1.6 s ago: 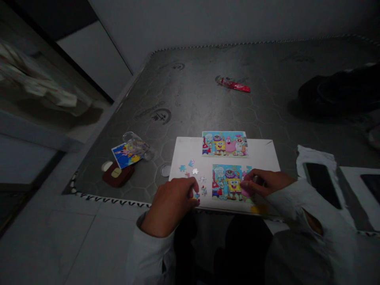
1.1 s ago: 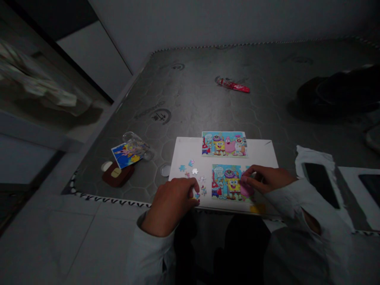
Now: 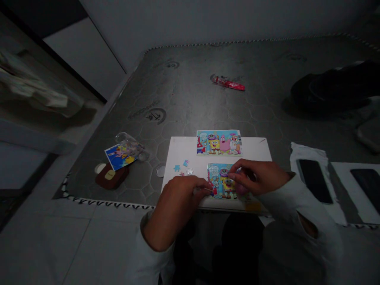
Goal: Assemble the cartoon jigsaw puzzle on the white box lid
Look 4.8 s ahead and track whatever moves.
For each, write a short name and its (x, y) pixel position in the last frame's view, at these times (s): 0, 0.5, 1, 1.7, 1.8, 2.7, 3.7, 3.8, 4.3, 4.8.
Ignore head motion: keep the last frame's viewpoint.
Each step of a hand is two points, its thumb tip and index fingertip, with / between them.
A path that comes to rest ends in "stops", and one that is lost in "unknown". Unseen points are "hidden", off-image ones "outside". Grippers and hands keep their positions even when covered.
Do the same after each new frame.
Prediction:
light blue patterned puzzle piece: (213, 191) (220, 180) (221, 180) (222, 177) (222, 177) (225, 177) (228, 175) (227, 175) (224, 175) (218, 175)
left hand: (206, 192)/(212, 191) (216, 184)/(221, 173) (214, 181)/(216, 172) (221, 182)/(222, 172) (222, 182)/(222, 172) (222, 181)/(221, 176) (218, 181)/(226, 174) (217, 180)/(225, 175) (216, 181)/(218, 178) (210, 179)/(212, 176)
right hand: (229, 176)/(232, 176) (224, 180)/(223, 180) (220, 183)/(221, 184) (225, 174)/(222, 180) (225, 173)/(224, 180) (228, 174)/(228, 176) (229, 175)/(228, 176) (229, 174)/(229, 175) (226, 174)/(226, 175) (221, 173)/(220, 174)

